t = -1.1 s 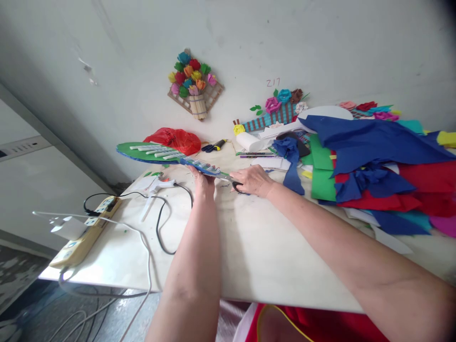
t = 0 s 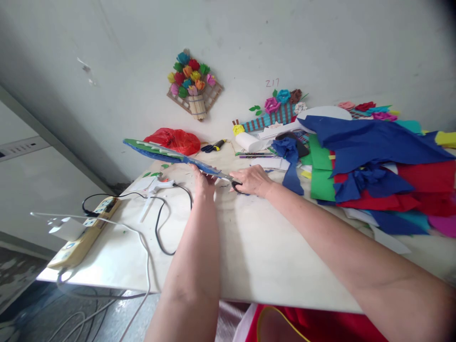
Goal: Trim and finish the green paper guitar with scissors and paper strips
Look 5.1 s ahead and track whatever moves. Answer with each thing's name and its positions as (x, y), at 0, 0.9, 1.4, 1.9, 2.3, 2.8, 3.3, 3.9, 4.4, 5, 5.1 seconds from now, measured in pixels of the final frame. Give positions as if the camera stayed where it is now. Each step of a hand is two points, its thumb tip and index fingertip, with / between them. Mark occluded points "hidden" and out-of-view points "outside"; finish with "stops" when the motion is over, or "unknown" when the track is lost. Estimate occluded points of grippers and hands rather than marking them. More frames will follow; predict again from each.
right hand: (230, 188)/(232, 178) (230, 188)/(232, 178) (232, 186)/(234, 178) (235, 186)/(236, 178) (234, 187)/(231, 173) (234, 188)/(231, 170) (234, 187)/(230, 165) stops

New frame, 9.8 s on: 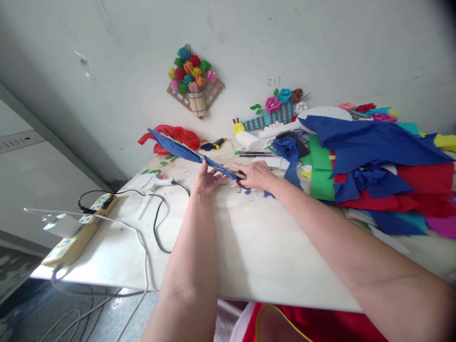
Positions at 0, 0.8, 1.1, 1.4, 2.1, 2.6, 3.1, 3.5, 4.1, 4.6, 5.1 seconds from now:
left hand: (204, 159)/(215, 163) (203, 160)/(214, 163) (203, 160)/(216, 163) (203, 160)/(216, 164) (202, 160)/(215, 161) (206, 160)/(218, 160) (207, 159)/(219, 159) (208, 160)/(218, 158) (210, 160)/(219, 158) (208, 160)/(218, 157) (200, 159)/(216, 151)

